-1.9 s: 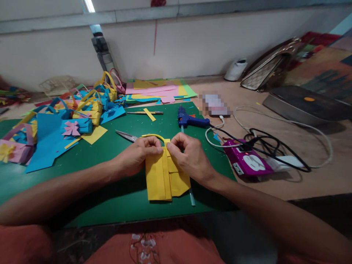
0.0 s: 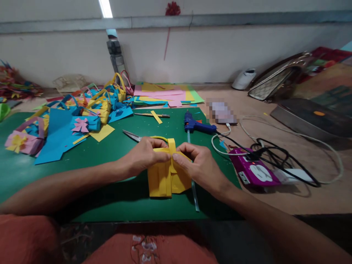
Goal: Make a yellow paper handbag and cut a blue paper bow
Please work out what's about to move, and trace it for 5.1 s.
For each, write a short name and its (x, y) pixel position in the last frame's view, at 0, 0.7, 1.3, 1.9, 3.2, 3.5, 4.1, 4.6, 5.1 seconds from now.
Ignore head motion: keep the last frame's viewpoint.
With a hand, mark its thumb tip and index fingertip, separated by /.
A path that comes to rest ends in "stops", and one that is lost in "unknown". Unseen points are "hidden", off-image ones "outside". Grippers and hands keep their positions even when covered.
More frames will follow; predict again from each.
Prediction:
yellow paper handbag: (168, 174) (169, 168) (167, 167) (168, 165) (169, 144) (169, 144) (173, 142) (172, 144) (174, 141)
left hand: (171, 157)/(166, 158) (175, 153)/(169, 153) (173, 153)/(170, 153) (172, 152)/(169, 150) (170, 142)/(168, 145) (169, 143)/(167, 148) (168, 144)/(172, 148) (168, 148)/(169, 153) (167, 150)/(172, 152)
right hand: (173, 154)/(177, 160) (176, 151)/(179, 155) (176, 152)/(174, 152) (177, 151)/(174, 150) (175, 143)/(171, 148) (172, 143)/(172, 148) (178, 148)/(179, 151) (185, 150)/(176, 156) (181, 150)/(173, 151)

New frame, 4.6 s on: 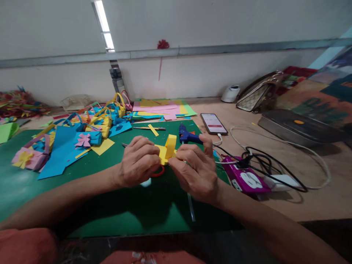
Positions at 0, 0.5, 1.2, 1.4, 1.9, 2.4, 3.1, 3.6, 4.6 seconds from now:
yellow paper handbag: (164, 155) (166, 152) (167, 156) (167, 156) (165, 155) (166, 155) (167, 157) (165, 139) (164, 138)
left hand: (161, 158)/(162, 163) (160, 160)/(165, 162) (163, 163)/(165, 167) (163, 161)/(166, 166) (163, 160)/(163, 164) (163, 162)/(162, 167) (162, 164)/(163, 170) (152, 133)/(148, 134) (146, 133)/(148, 134)
right hand: (176, 160)/(168, 165) (173, 160)/(166, 161) (174, 165)/(166, 167) (174, 163)/(167, 165) (173, 159)/(168, 162) (173, 161)/(167, 164) (173, 165)/(165, 167) (191, 135)/(189, 132) (184, 140)/(182, 142)

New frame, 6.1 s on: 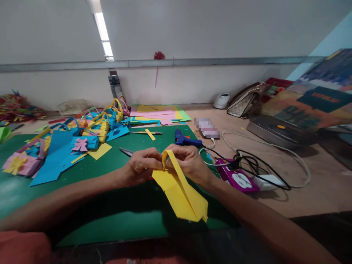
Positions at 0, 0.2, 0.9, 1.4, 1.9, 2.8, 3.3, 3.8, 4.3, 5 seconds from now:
yellow paper handbag: (180, 194) (181, 194) (179, 182) (183, 183) (179, 198) (187, 189) (186, 187) (178, 172) (156, 147) (157, 149)
left hand: (161, 169)/(165, 171) (161, 171)/(164, 172) (161, 164)/(160, 166) (163, 169)/(162, 170) (163, 170)/(165, 170) (164, 173)/(161, 175) (164, 173)/(160, 175) (158, 162)/(155, 166) (141, 143)/(138, 149) (143, 148)/(141, 152)
right hand: (163, 163)/(163, 161) (164, 161)/(163, 161) (178, 154)/(180, 154) (189, 146)/(180, 147) (164, 168)/(164, 166) (189, 148)/(187, 151) (191, 147)/(186, 147) (186, 141)/(177, 135) (174, 164)/(171, 143) (175, 146)/(172, 149)

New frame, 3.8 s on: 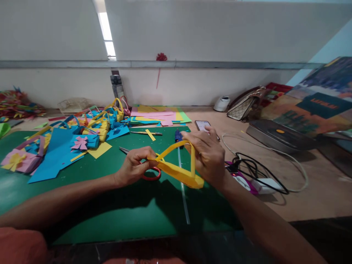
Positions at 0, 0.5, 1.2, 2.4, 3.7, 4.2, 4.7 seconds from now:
yellow paper handbag: (178, 173) (156, 148) (158, 149) (166, 153) (161, 158) (158, 151) (161, 150)
left hand: (159, 162)/(155, 166) (142, 144)/(139, 149) (144, 148)/(141, 152) (169, 153)/(165, 155) (157, 139)/(162, 142) (133, 116)/(144, 112) (147, 152)/(147, 138)
right hand: (186, 142)/(178, 136) (174, 165)/(172, 144) (175, 147)/(173, 150) (178, 156)/(170, 158) (176, 161)/(170, 162) (178, 148)/(178, 151) (178, 144)/(180, 151)

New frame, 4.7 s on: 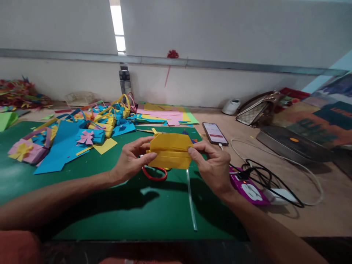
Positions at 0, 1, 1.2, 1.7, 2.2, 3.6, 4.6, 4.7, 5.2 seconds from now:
yellow paper handbag: (171, 151) (165, 158) (165, 159) (163, 164) (164, 165) (164, 157) (167, 162) (168, 163) (168, 165)
left hand: (156, 153)/(156, 137) (162, 163)/(162, 144) (161, 163)/(162, 142) (154, 157)/(158, 155) (151, 161)/(163, 154) (154, 148)/(152, 149) (155, 151)/(155, 148) (154, 153)/(156, 148) (147, 152)/(152, 151)
right hand: (189, 146)/(191, 154) (177, 156)/(175, 142) (178, 155)/(174, 144) (185, 157)/(173, 156) (172, 170)/(177, 148) (181, 152)/(182, 154) (183, 153)/(179, 150) (185, 152)/(180, 149) (189, 154)/(183, 157)

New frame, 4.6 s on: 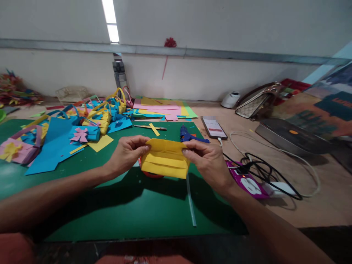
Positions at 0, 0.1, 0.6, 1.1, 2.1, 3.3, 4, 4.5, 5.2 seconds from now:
yellow paper handbag: (165, 158) (166, 159) (166, 161) (161, 159) (160, 157) (161, 163) (156, 164) (157, 159) (159, 160)
left hand: (152, 148)/(152, 144) (151, 149)/(153, 144) (144, 149)/(149, 148) (151, 145)/(146, 138) (153, 148)/(151, 142) (155, 155)/(149, 155) (162, 154)/(147, 158) (156, 152)/(152, 151) (154, 148)/(151, 151)
right hand: (181, 149)/(178, 146) (183, 148)/(178, 145) (187, 150)/(181, 153) (182, 154)/(171, 155) (177, 154)/(177, 157) (143, 159)/(140, 162) (153, 150)/(155, 158) (155, 145)/(158, 153) (158, 144)/(157, 150)

